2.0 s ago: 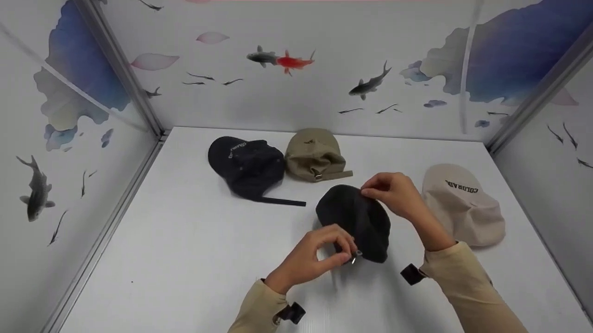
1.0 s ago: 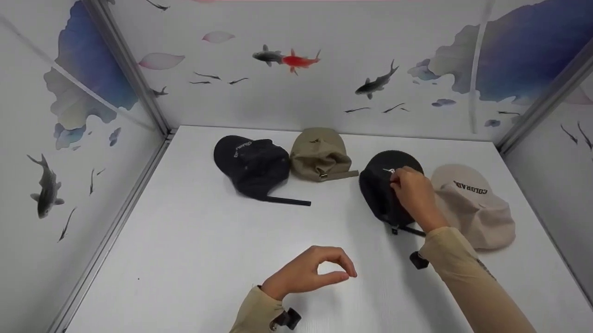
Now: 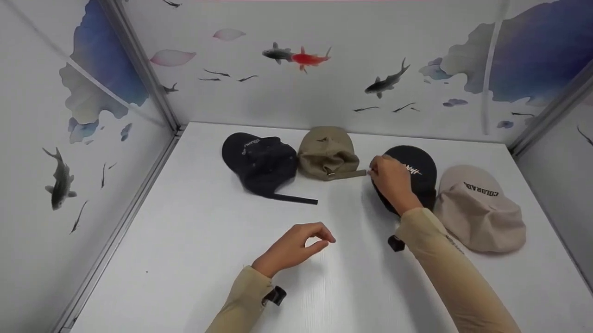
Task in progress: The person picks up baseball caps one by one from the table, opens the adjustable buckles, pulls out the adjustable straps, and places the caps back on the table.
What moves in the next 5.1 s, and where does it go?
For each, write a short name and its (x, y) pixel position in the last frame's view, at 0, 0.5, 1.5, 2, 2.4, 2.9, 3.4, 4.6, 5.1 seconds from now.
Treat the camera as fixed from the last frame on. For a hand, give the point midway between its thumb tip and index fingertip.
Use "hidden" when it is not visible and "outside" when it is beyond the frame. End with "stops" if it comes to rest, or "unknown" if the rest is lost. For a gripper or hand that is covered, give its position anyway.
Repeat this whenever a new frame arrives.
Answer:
khaki baseball cap: (327, 153) (327, 153) (323, 157) (323, 170) (328, 182) (332, 193) (330, 200) (335, 205) (340, 207)
left hand: (336, 243) (331, 238) (323, 239) (324, 215) (324, 202) (323, 200) (329, 212) (325, 204) (326, 203)
right hand: (374, 171) (345, 158) (335, 160) (337, 158) (339, 160) (337, 166) (335, 171) (348, 197) (349, 231)

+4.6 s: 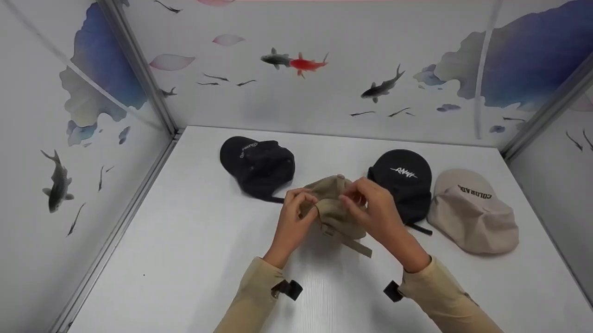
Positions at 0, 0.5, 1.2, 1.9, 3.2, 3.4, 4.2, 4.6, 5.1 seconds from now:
left hand: (323, 206) (324, 205) (329, 205) (344, 220) (339, 224) (333, 222) (330, 220) (332, 223) (335, 220)
right hand: (346, 198) (347, 232) (351, 228) (352, 222) (348, 226) stops

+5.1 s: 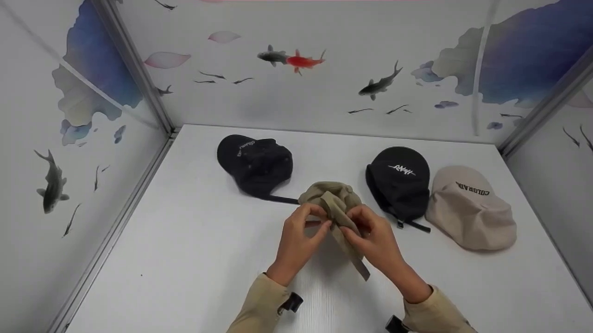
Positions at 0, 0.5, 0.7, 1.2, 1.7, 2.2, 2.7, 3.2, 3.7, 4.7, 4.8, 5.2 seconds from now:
khaki baseball cap: (332, 207) (331, 208) (331, 208) (332, 207) (332, 205) (331, 205) (328, 205) (328, 206) (327, 210) (339, 209) (338, 208) (336, 219)
left hand: (333, 219) (330, 218) (328, 217) (327, 218) (318, 213) (320, 213) (313, 209) (324, 215) (312, 212) (299, 206) (300, 206) (297, 212)
right hand: (346, 224) (347, 226) (347, 227) (350, 225) (353, 223) (353, 224) (354, 226) (354, 225) (357, 228) (373, 218) (371, 219) (364, 220)

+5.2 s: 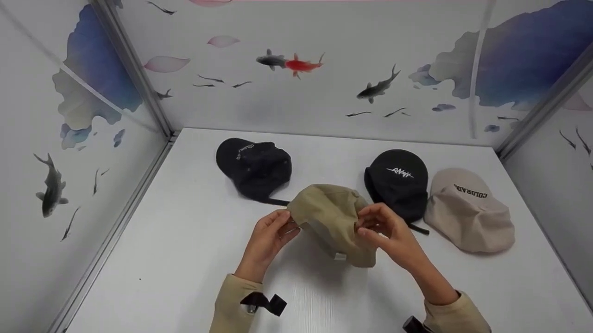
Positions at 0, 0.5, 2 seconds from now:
khaki baseball cap: (335, 222) (341, 218) (326, 180)
right hand: (363, 222) (362, 193) (341, 177)

